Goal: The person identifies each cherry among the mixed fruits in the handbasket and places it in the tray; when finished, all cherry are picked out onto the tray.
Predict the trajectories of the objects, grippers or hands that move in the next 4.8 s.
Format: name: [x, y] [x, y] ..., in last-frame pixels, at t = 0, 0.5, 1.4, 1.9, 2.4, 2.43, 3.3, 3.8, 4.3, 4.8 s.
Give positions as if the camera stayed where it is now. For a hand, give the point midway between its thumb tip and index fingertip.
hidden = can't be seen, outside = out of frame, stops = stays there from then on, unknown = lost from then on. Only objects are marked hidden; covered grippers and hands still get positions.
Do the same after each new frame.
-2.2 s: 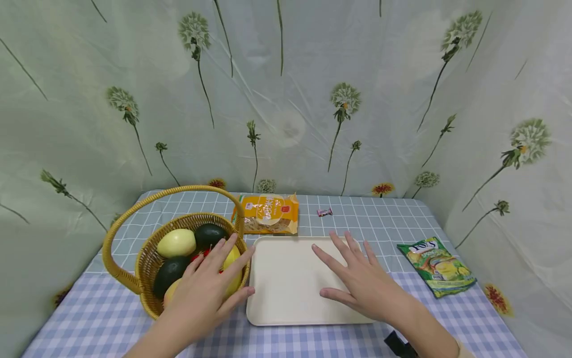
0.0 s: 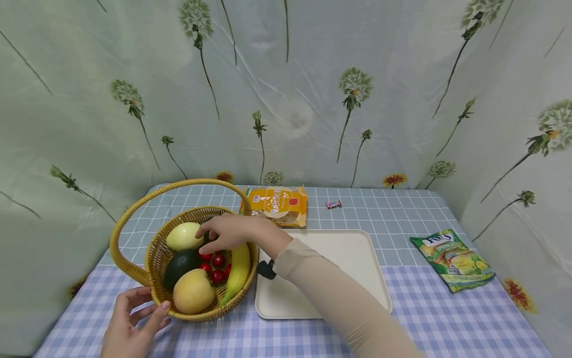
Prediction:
red cherry: [206, 257] [206, 257] hidden hidden [208, 261] [208, 261] [217, 246] [256, 243] [288, 250] [289, 259]
right hand: [194, 247] [195, 251] [195, 255] [197, 259] [198, 260] [198, 260] [210, 248] [249, 246] [283, 253] [284, 265]

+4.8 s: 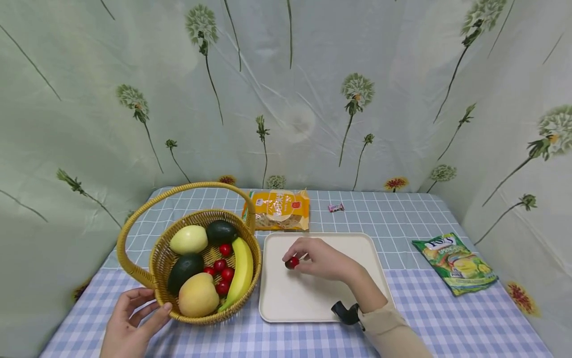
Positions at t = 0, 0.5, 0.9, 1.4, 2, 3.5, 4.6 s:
red cherry: [292, 262] [286, 269] [294, 278] [287, 272] [277, 267] stops
right hand: [287, 268] [283, 275] [284, 273] [284, 275] [274, 271] [219, 255] [204, 268]

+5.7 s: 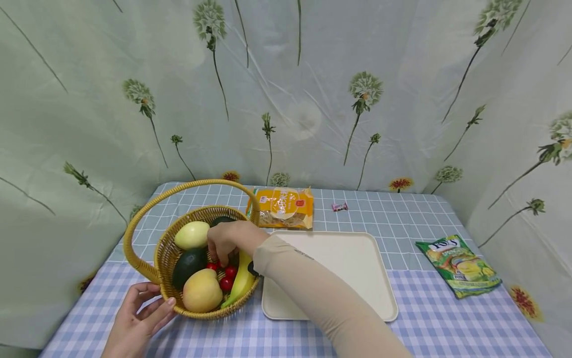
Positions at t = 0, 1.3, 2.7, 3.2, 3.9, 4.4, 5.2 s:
red cherry: hidden [221, 252] [302, 248] [301, 261] stops
right hand: [216, 266] [216, 258] [297, 253] [297, 267] [295, 270] [296, 269] [280, 247]

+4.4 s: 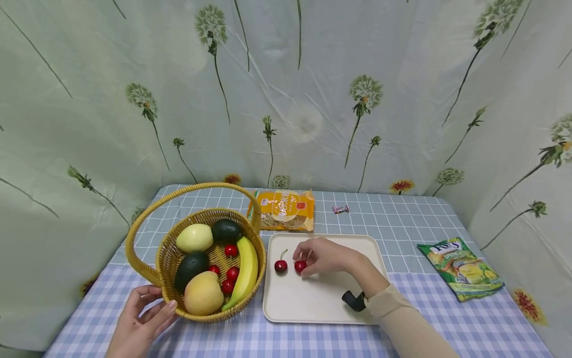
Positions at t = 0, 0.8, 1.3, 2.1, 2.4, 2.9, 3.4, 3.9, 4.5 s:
red cherry: [231, 251] [231, 251] [231, 251] [231, 251] hidden hidden hidden hidden [215, 260]
right hand: [296, 272] [281, 249] [251, 245] [221, 252] [213, 252] [209, 253] [209, 257] [207, 258] [206, 262]

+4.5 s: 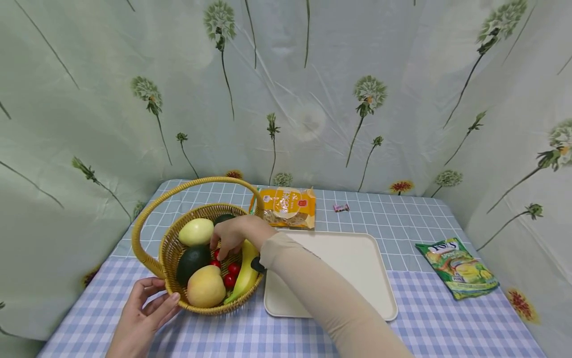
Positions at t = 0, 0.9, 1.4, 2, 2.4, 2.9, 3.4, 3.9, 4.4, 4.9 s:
red cherry: [218, 255] [223, 258] [226, 259] [229, 262] [233, 263] [247, 252] [262, 241] [305, 237] [322, 248] [321, 259]
right hand: [209, 257] [223, 261] [224, 262] [222, 260] [226, 264] [226, 253] [255, 248] [297, 243] [316, 253] [316, 264]

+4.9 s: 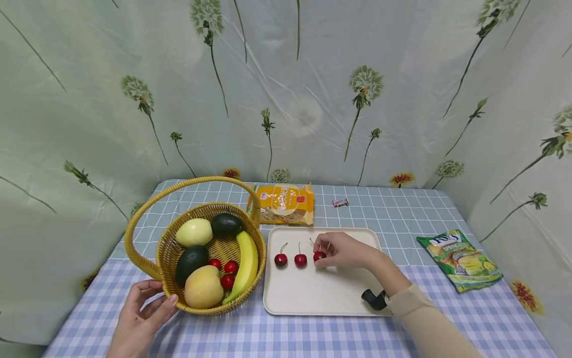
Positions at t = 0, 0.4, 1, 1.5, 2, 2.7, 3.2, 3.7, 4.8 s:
right hand: [314, 262] [313, 264] [315, 264] [318, 265] [317, 263] [317, 262] [319, 253] [297, 245] [216, 254]

